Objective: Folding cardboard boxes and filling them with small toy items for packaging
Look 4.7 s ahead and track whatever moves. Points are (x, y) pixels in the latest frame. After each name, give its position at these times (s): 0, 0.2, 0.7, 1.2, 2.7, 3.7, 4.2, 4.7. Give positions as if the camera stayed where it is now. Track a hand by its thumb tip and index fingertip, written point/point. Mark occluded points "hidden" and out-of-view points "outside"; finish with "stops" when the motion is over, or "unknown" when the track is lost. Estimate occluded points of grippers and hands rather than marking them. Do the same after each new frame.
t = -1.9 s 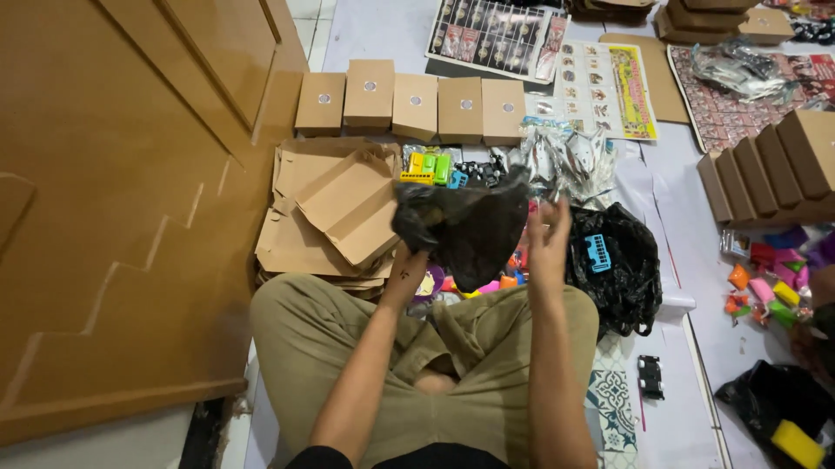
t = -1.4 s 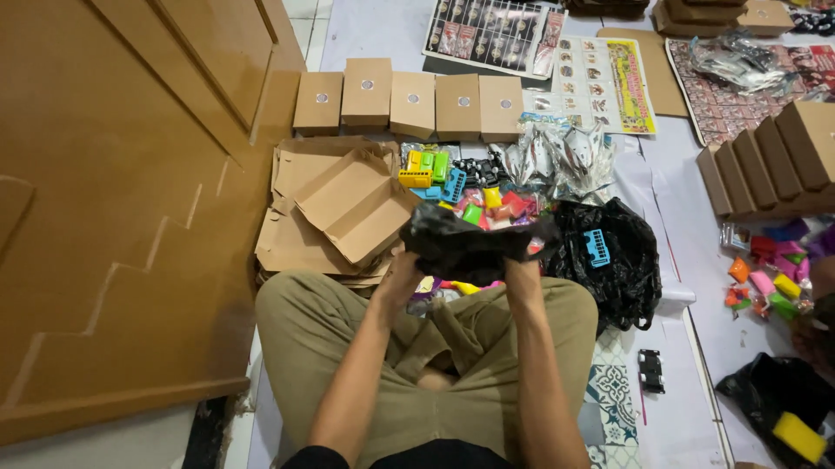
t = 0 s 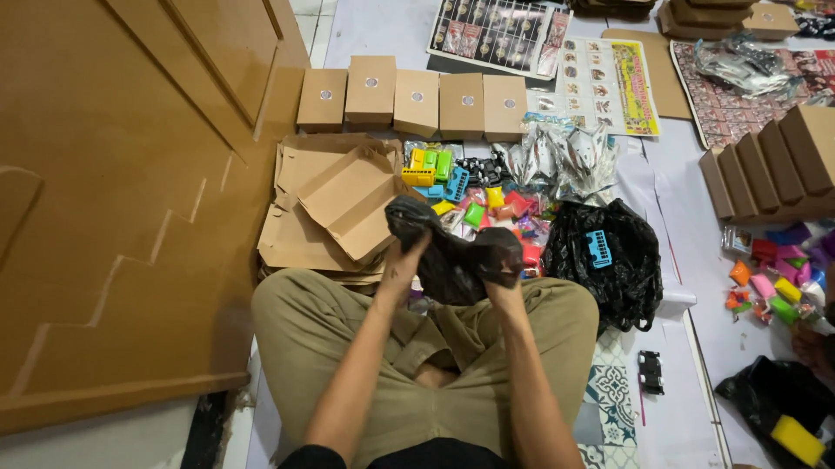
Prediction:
small black plastic bag: (453, 257) (443, 250) (439, 230) (438, 228) (447, 246) (440, 226) (432, 238) (429, 239)
left hand: (430, 232)/(425, 225) (380, 211)/(392, 207) (447, 244)/(442, 245) (459, 261)/(449, 243) (446, 254)/(428, 247) (458, 260)/(439, 240) (453, 265)/(442, 254) (450, 263)/(433, 251)
right hand: (476, 264)/(480, 252) (475, 259)/(480, 246) (482, 248)/(492, 226) (491, 244)/(497, 233) (478, 255)/(474, 241) (476, 251)/(483, 243) (477, 253)/(481, 241) (476, 260)/(478, 247)

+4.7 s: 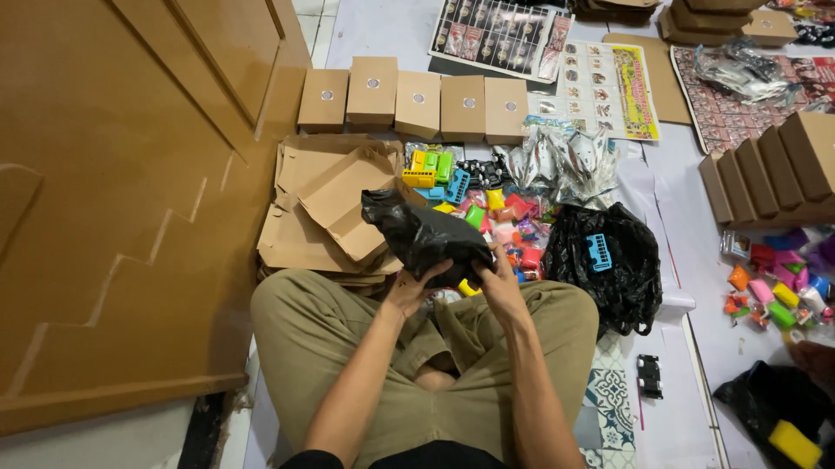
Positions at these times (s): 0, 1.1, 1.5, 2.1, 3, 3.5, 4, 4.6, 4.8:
small black plastic bag: (431, 240) (446, 216) (446, 222) (440, 238) (452, 219) (440, 222) (446, 220) (443, 227) (445, 232)
left hand: (451, 264)/(434, 252) (435, 239)/(428, 248) (426, 224)/(424, 231) (389, 178)/(401, 183) (465, 260)/(452, 245) (448, 250)/(439, 235) (437, 241)/(430, 246) (442, 248)/(438, 245) (440, 248)/(437, 261)
right hand: (477, 261)/(479, 248) (441, 261)/(450, 254) (443, 263)/(456, 255) (431, 288)/(441, 267) (474, 249)/(472, 265) (487, 253)/(502, 245) (454, 264)/(462, 249) (445, 264)/(459, 245) (447, 263)/(460, 247)

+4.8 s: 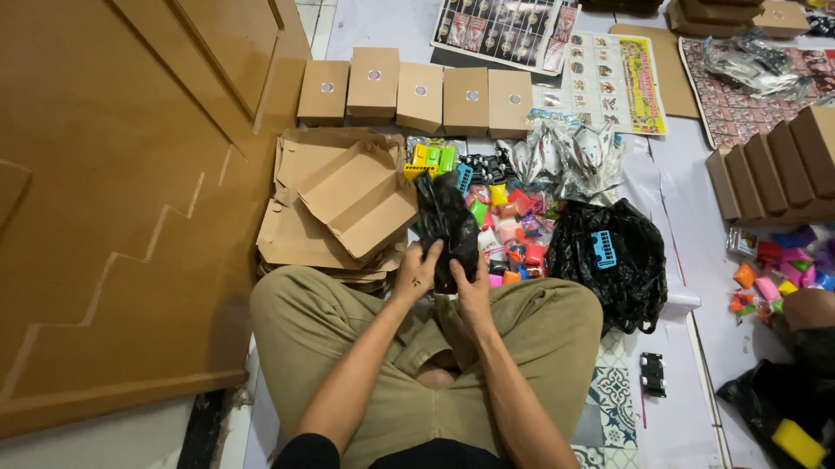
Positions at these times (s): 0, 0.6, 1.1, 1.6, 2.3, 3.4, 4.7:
small black plastic bag: (446, 229) (441, 236) (430, 239) (433, 251) (452, 239) (461, 213) (454, 213)
left hand: (442, 245)/(439, 259) (454, 241)/(427, 220) (437, 218)/(425, 207) (423, 202)/(432, 207) (432, 181)/(408, 162) (453, 251)/(443, 250) (430, 235)/(420, 230)
right hand: (448, 261)/(461, 244) (429, 277)/(440, 263) (441, 261)/(454, 242) (441, 265)/(442, 265) (458, 255)/(456, 261) (476, 248)/(488, 243) (458, 241)/(460, 236)

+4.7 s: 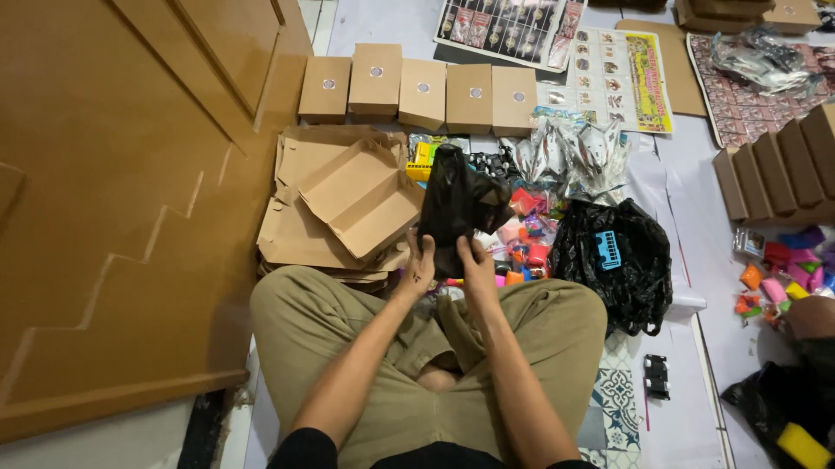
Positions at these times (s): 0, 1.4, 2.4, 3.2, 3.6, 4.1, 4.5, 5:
small black plastic bag: (457, 211) (453, 250) (456, 245) (459, 246) (460, 243) (455, 240) stops
left hand: (432, 234)/(423, 229) (465, 233)/(441, 222) (467, 251)/(458, 249) (457, 247)/(447, 247) (452, 241)/(433, 220) (439, 234)/(444, 225) (448, 237)/(437, 210) (450, 235)/(435, 221)
right hand: (461, 240)/(462, 235) (439, 270)/(447, 269) (464, 250)/(469, 232) (478, 243)/(483, 231) (475, 246)/(484, 227) (481, 244)/(476, 234) (472, 242)/(486, 226) (475, 242)/(487, 228)

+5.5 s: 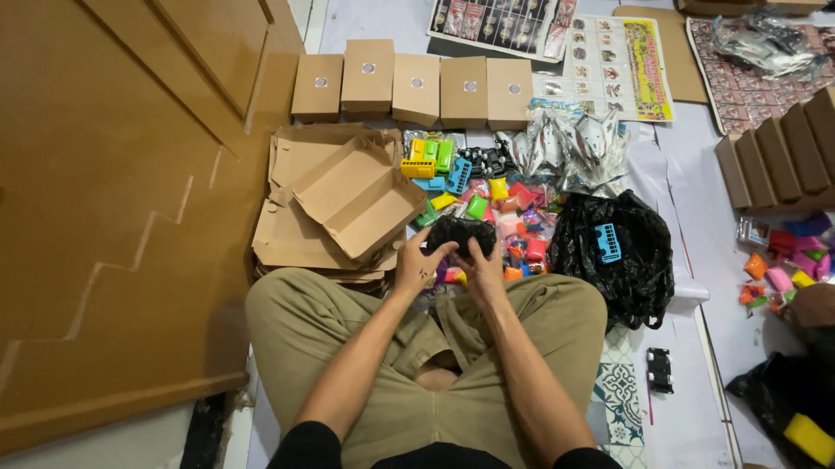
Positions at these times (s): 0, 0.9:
small black plastic bag: (461, 237) (498, 225)
left hand: (458, 242)/(440, 230) (339, 221)/(336, 196)
right hand: (474, 234)/(484, 227) (511, 229)/(519, 225)

